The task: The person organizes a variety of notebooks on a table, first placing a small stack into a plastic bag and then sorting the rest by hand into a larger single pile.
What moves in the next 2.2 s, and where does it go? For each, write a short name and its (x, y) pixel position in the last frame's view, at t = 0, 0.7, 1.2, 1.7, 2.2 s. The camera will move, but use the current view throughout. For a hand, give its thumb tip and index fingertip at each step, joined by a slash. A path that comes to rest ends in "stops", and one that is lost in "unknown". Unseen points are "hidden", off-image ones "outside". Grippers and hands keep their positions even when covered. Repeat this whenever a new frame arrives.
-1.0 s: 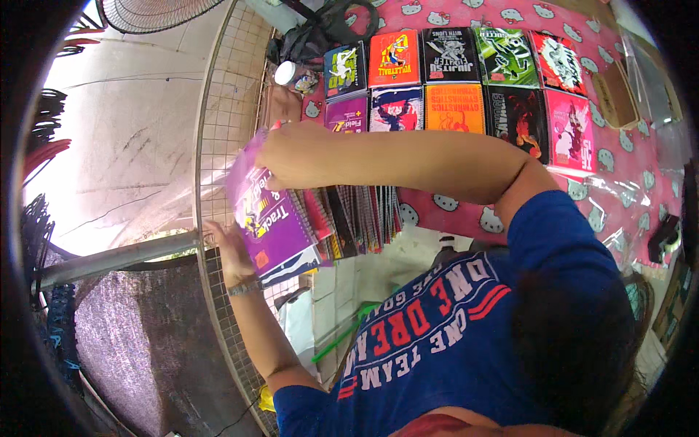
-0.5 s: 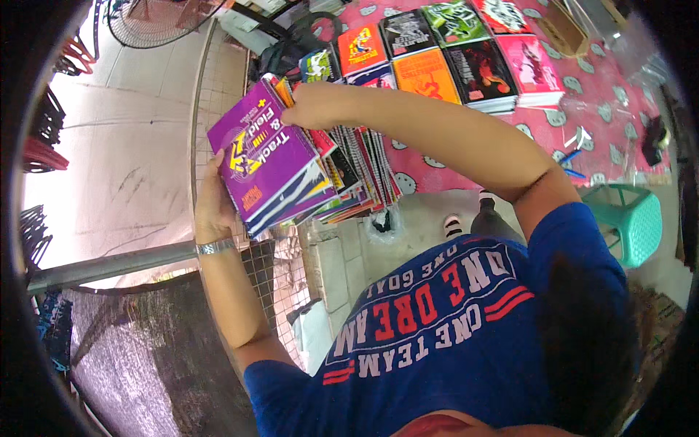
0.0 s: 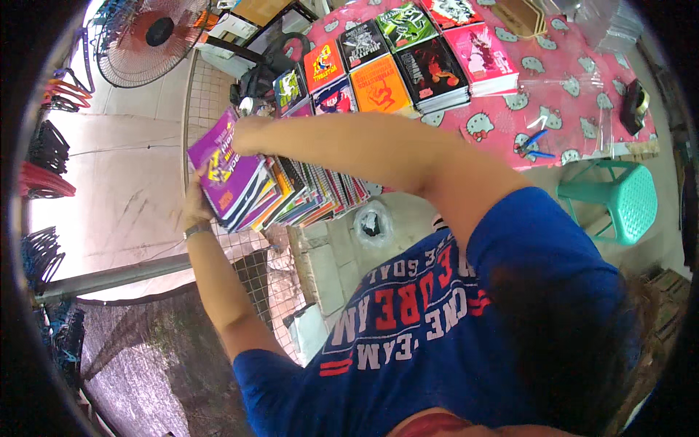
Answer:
small stack of spiral notebooks with purple Track & Field cover: (230, 173) (167, 150) (488, 137) (561, 104) (549, 114)
left hand: (203, 165)/(215, 161) (146, 163)/(156, 141) (444, 108)/(479, 108) (551, 119)/(537, 89) (533, 124)/(535, 107)
right hand: (241, 153)/(242, 149) (180, 91)/(153, 88) (526, 156)/(517, 102) (575, 130)/(585, 99) (568, 134)/(576, 103)

